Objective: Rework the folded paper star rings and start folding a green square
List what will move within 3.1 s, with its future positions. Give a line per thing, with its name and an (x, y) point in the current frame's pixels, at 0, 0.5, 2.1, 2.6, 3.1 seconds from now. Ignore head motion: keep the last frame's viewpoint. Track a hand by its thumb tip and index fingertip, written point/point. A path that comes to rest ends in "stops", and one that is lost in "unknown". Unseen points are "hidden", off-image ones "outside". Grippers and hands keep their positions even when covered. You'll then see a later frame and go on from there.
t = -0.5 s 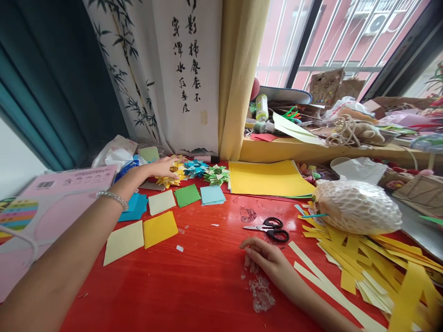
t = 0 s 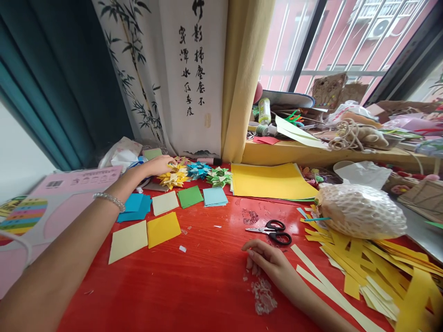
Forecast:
left hand: (175, 171)/(178, 165) (171, 174)/(172, 173) (175, 178)/(170, 179) (174, 180)/(170, 178) (173, 175)/(169, 174)

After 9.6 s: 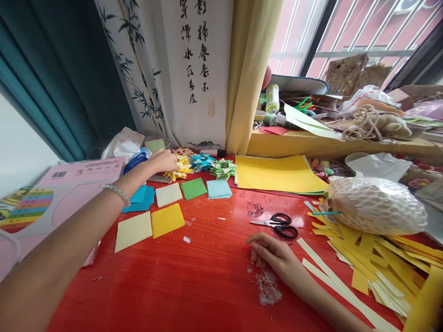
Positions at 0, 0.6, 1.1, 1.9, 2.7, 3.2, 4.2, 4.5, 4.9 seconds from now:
small stack of yellow paper star rings: (181, 162) (182, 164) (184, 159) (256, 243) (251, 239) (251, 238) (241, 257) (243, 256) (239, 253)
left hand: (177, 167)/(172, 168) (182, 170)/(176, 169) (180, 164)/(181, 166) (233, 249)/(257, 248) (245, 241)/(245, 229) (242, 239)/(242, 219) (235, 237)/(218, 241) (237, 242)/(233, 227) (237, 236)/(236, 232)
right hand: (254, 243)/(248, 245) (254, 243)/(248, 245) (254, 243)/(248, 246) (266, 243)/(254, 234) (262, 240)/(252, 225) (261, 239)/(256, 223) (257, 239)/(271, 253) (266, 232)/(260, 232) (265, 233)/(258, 229)

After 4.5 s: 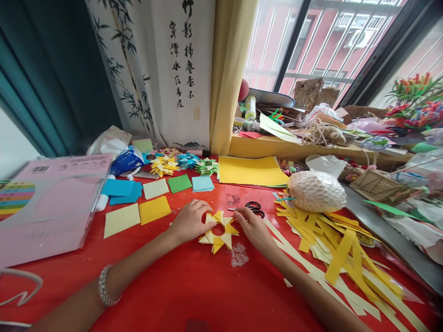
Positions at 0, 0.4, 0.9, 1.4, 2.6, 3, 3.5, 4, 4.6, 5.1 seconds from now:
larger stack of yellow paper star rings: (165, 166) (165, 166) (165, 166) (165, 166) (165, 166) (165, 166) (165, 166) (167, 166) (169, 165) (166, 179)
left hand: (215, 222)/(213, 212) (215, 218)/(215, 216) (218, 217)/(219, 211) (208, 245)/(218, 234) (217, 241)/(217, 238) (217, 244)/(219, 238) (211, 238)/(214, 237) (185, 177)/(188, 173) (165, 170)/(171, 161) (157, 189)/(171, 181)
right hand: (237, 211)/(234, 214) (236, 213)/(233, 212) (238, 213)/(233, 212) (221, 251)/(215, 238) (234, 263)/(229, 268) (234, 265)/(229, 268) (241, 265)/(235, 270) (245, 247)/(236, 252) (238, 227)/(232, 232) (240, 230)/(234, 234)

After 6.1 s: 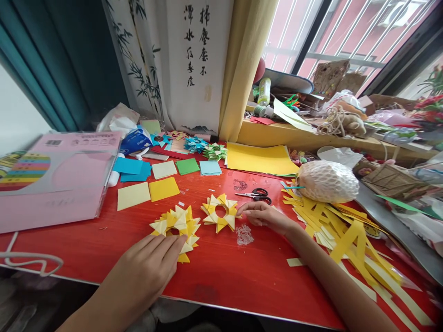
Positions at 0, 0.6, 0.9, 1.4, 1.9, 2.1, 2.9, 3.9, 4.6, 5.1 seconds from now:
single yellow paper star ring: (175, 226) (174, 205) (222, 198) (223, 208) stops
left hand: (175, 255)/(186, 240) (151, 229)/(168, 204) (211, 199)/(209, 196) (219, 192)/(214, 199) (217, 193)/(212, 200) (216, 189)/(210, 197) (220, 204)/(220, 195) (209, 217)/(217, 192) (211, 221)/(221, 195) (211, 219)/(222, 195)
right hand: (246, 214)/(238, 216) (250, 198)/(243, 201) (242, 206)/(237, 202) (238, 203)/(238, 202) (238, 208)/(239, 196) (236, 210)/(238, 196) (237, 206)/(238, 195) (233, 216)/(231, 199) unknown

